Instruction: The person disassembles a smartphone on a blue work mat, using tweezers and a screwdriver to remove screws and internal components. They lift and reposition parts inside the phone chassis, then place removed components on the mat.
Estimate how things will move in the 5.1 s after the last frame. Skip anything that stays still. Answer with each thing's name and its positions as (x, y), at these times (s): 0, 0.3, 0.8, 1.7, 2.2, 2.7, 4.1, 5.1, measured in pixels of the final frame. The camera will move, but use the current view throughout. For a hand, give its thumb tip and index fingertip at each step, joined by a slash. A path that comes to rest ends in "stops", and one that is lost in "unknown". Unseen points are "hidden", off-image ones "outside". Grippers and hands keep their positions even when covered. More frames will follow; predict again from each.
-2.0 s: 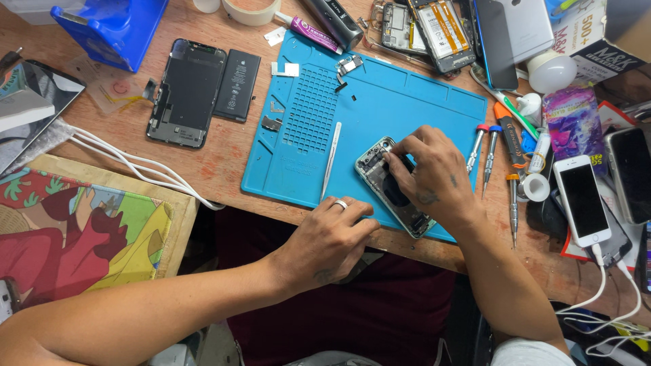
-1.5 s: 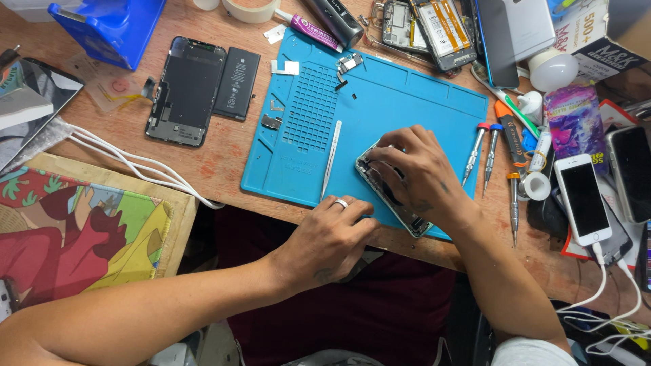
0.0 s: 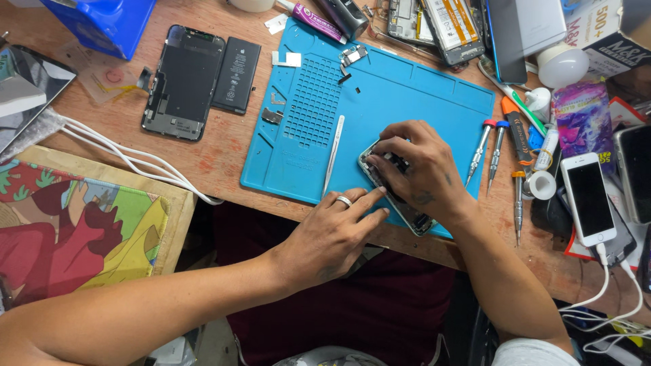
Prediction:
right hand: (370, 161)/(377, 150) (377, 161)/(373, 152) (378, 162)/(373, 151) (402, 142)/(407, 132) (410, 135)/(413, 127) (413, 152)/(414, 143) (410, 163)/(409, 149) (400, 160)/(411, 148)

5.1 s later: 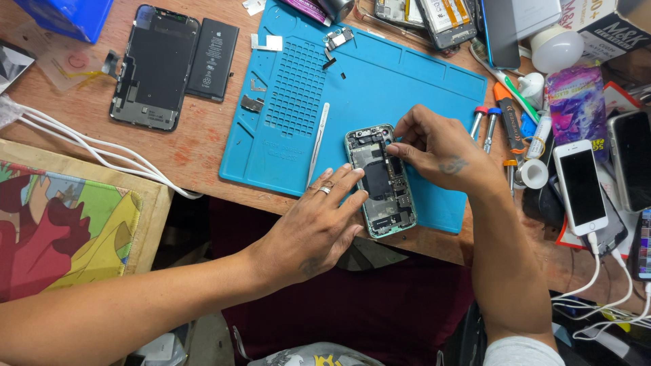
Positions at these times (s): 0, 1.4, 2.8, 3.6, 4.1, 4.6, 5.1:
right hand: (388, 149)/(401, 137) (388, 149)/(402, 136) (389, 149)/(402, 140) (385, 165)/(400, 139) (386, 165)/(403, 141) (385, 166)/(404, 151) (407, 157)/(412, 145)

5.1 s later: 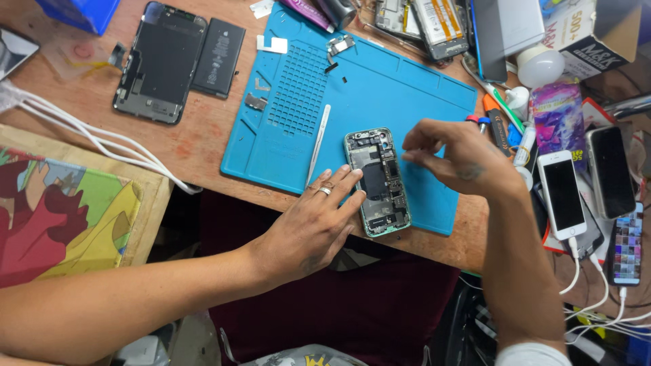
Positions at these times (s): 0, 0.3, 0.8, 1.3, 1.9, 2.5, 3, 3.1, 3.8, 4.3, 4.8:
left hand: (349, 225)/(360, 192) (349, 227)/(358, 192) (349, 227)/(358, 191) (349, 225)/(359, 191) (350, 224)/(360, 191) (349, 225)/(361, 190) (357, 197)/(377, 148) (359, 195)/(380, 143) (355, 195)/(377, 143) (357, 197)/(376, 144) (359, 197)/(377, 153)
right hand: (404, 158)/(409, 147) (391, 177)/(391, 167) (379, 188)/(378, 166) (396, 186)/(389, 171) (386, 187)/(381, 165) (394, 183)/(383, 161) (396, 186)/(380, 162) (395, 186)/(379, 162) (405, 177)/(391, 158) (387, 178)/(383, 160) (382, 181)/(383, 161)

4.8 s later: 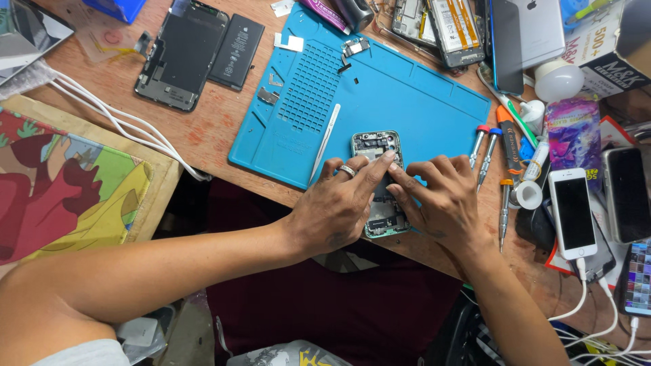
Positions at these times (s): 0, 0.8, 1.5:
open mint-green smartphone chassis: (380, 184) (384, 184) (396, 183)
left hand: (366, 200)/(386, 157) (356, 235)/(366, 206) (356, 237)/(373, 195)
right hand: (389, 186)/(391, 166) (406, 174)/(415, 175) (415, 172)/(429, 156)

